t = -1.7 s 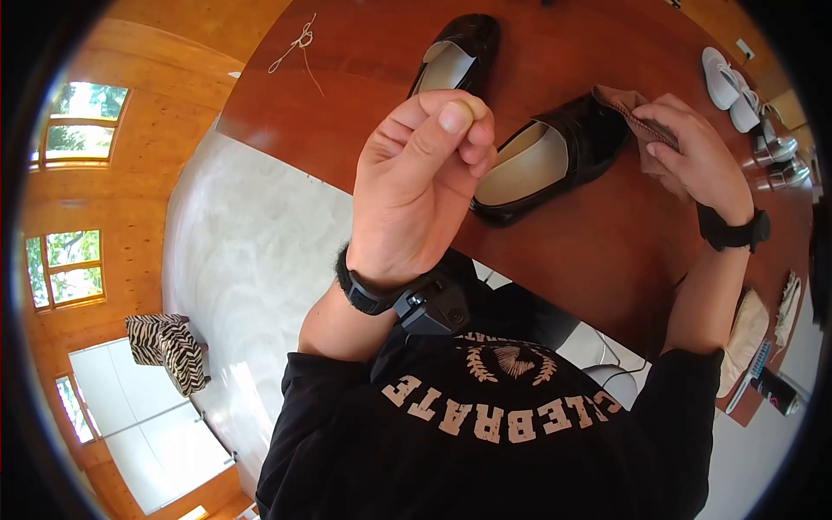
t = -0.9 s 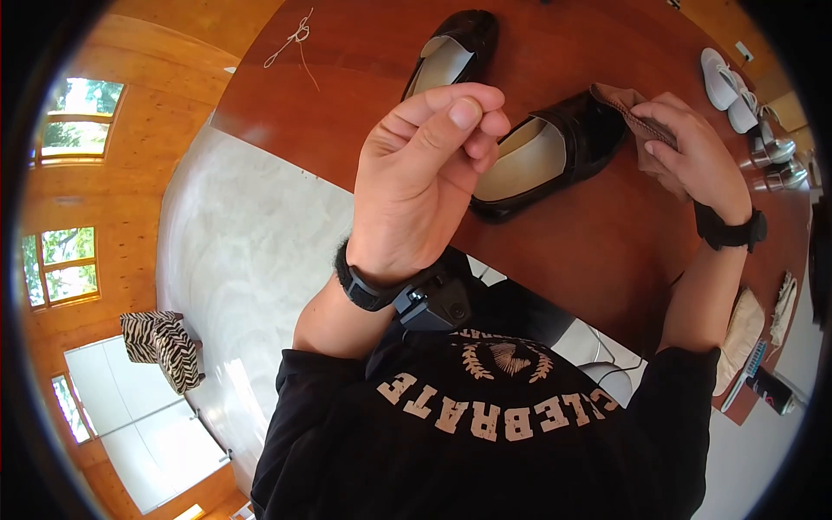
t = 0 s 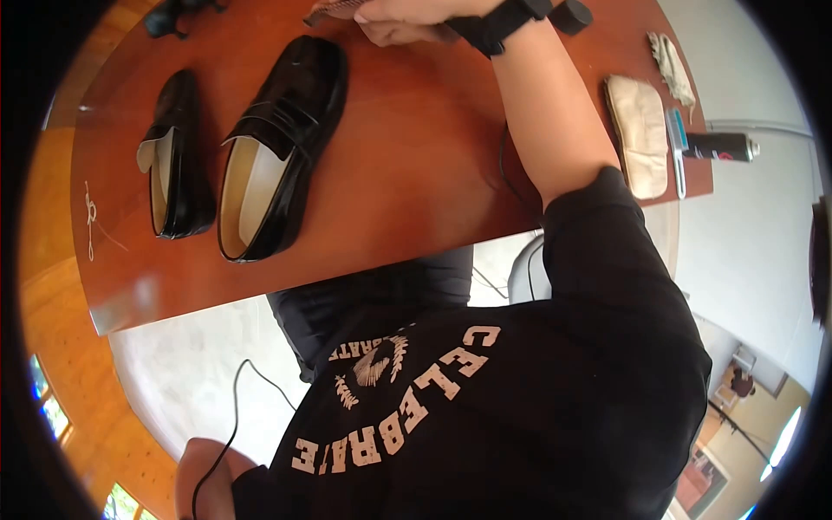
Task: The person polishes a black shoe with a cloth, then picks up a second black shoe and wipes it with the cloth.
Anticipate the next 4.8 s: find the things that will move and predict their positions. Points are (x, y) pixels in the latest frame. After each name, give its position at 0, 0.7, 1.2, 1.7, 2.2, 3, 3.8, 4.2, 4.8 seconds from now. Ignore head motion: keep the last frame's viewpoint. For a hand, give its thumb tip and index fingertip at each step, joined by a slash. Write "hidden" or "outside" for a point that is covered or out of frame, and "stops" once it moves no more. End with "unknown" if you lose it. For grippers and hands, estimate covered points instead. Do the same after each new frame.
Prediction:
right hand: (360, 10)/outside (449, 7)/outside outside stops

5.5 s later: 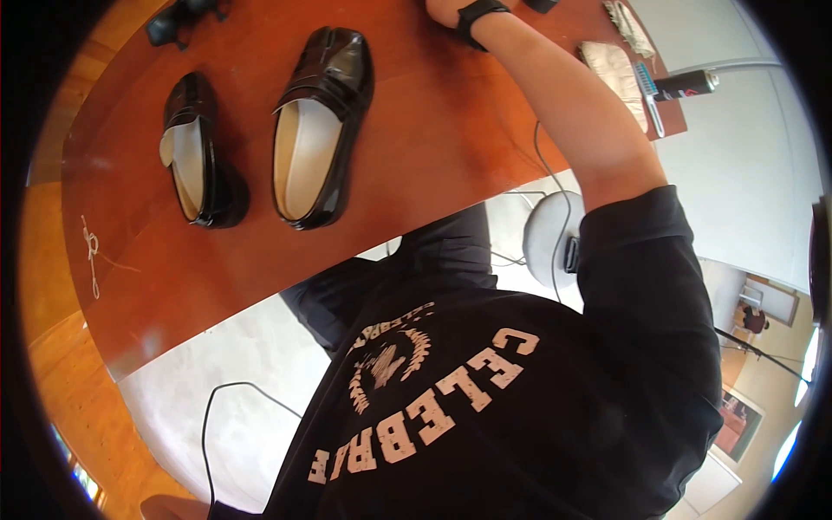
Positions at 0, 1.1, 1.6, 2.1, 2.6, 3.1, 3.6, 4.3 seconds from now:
brown polishing cloth: hidden hidden outside outside outside (303, 56) (301, 52) (311, 41)
left hand: (146, 350)/(157, 320) (146, 393)/(155, 362) unknown
right hand: outside outside outside outside outside (322, 46)/(297, 42) (310, 59)/(290, 56) (325, 48)/(302, 44)

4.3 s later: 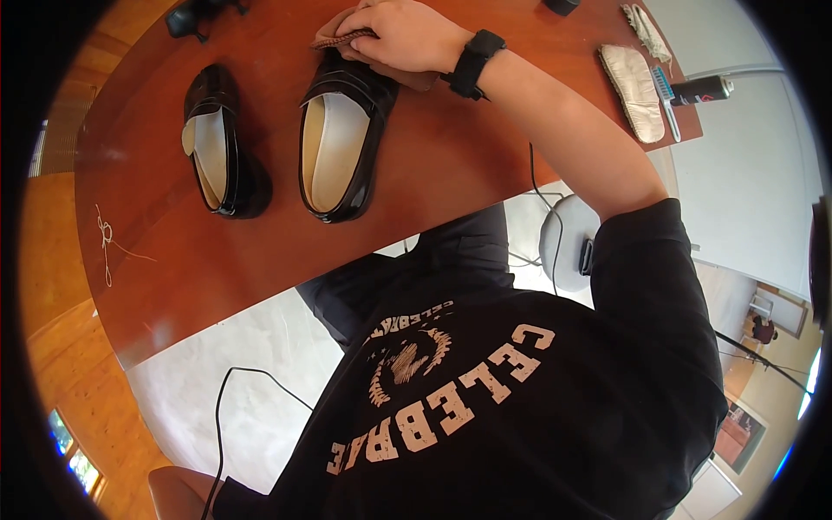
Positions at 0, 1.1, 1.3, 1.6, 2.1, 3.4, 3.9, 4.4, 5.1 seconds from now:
brown polishing cloth: (338, 36) (326, 45) (323, 44) (322, 43) (319, 45) hidden (386, 40) (382, 42) (321, 33)
black leather loafer: (347, 126) (344, 124) (343, 124) (344, 123) (345, 121) hidden (365, 94) stops
right hand: (353, 44)/(329, 40) (346, 98)/(341, 70) (346, 97)/(341, 69) (346, 96)/(339, 67) (347, 89)/(335, 70) unknown

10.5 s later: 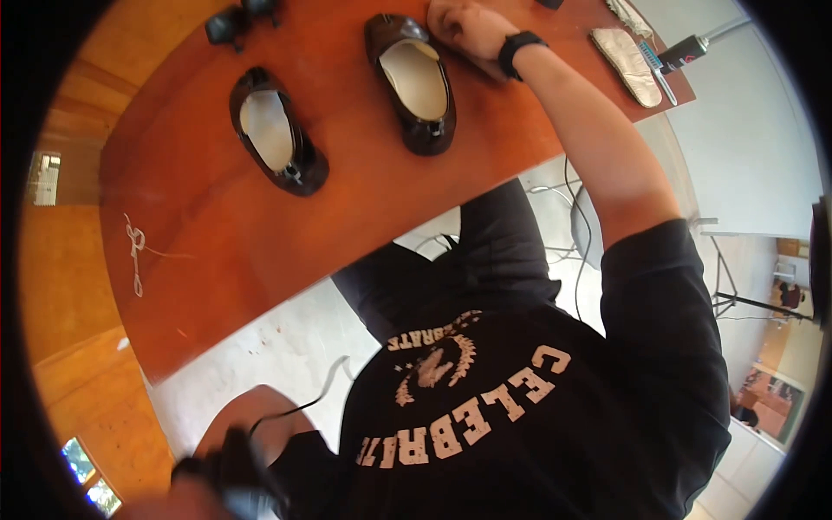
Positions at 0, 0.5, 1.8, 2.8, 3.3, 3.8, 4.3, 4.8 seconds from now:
brown polishing cloth: (455, 36) (461, 35) (389, 22) (394, 37) (394, 36) (394, 34) (390, 37) (385, 35)
black leather loafer: (411, 81) (411, 81) (398, 94) (383, 94) (383, 94) (385, 95) (384, 97) (392, 95)
right hand: (451, 32)/(447, 30) (467, 49)/(454, 40) (397, 30)/(391, 26) (397, 27)/(392, 30) (395, 28)/(387, 31) (392, 31)/(382, 31) (392, 31)/(383, 33) (391, 29)/(377, 30)

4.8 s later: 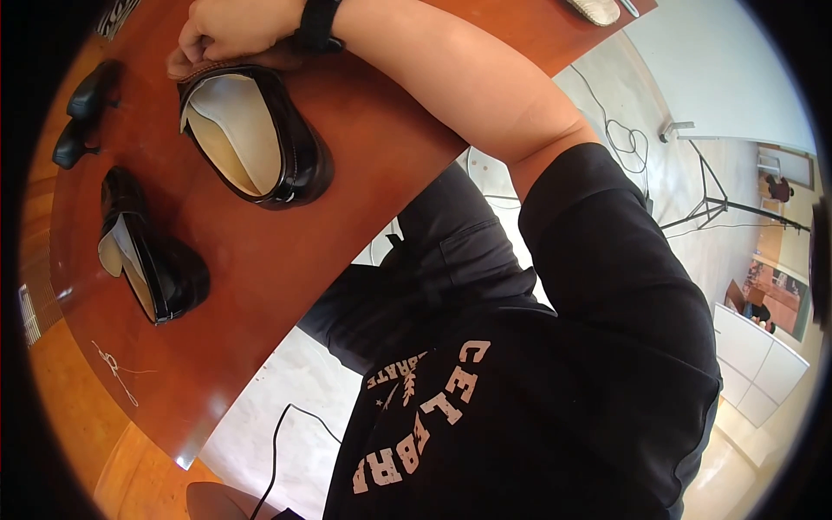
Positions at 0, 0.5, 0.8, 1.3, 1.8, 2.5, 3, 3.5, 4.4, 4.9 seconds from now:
brown polishing cloth: (202, 65) (233, 33) (222, 26) (188, 70) (191, 65) (188, 63) (190, 60) (190, 61) hidden hidden
left hand: (174, 426)/(128, 348) (184, 430)/(128, 355) (190, 430)/(132, 352) (188, 428)/(125, 349) (200, 429)/(129, 355) (203, 431)/(124, 353) stops
right hand: (203, 55)/(192, 63) (235, 24)/(241, 17) (212, 18)/(227, 10) (196, 64)/(191, 63) (206, 58)/(200, 58) (186, 55)/(193, 50) (185, 59)/(203, 48) (185, 60)/(204, 47) unknown

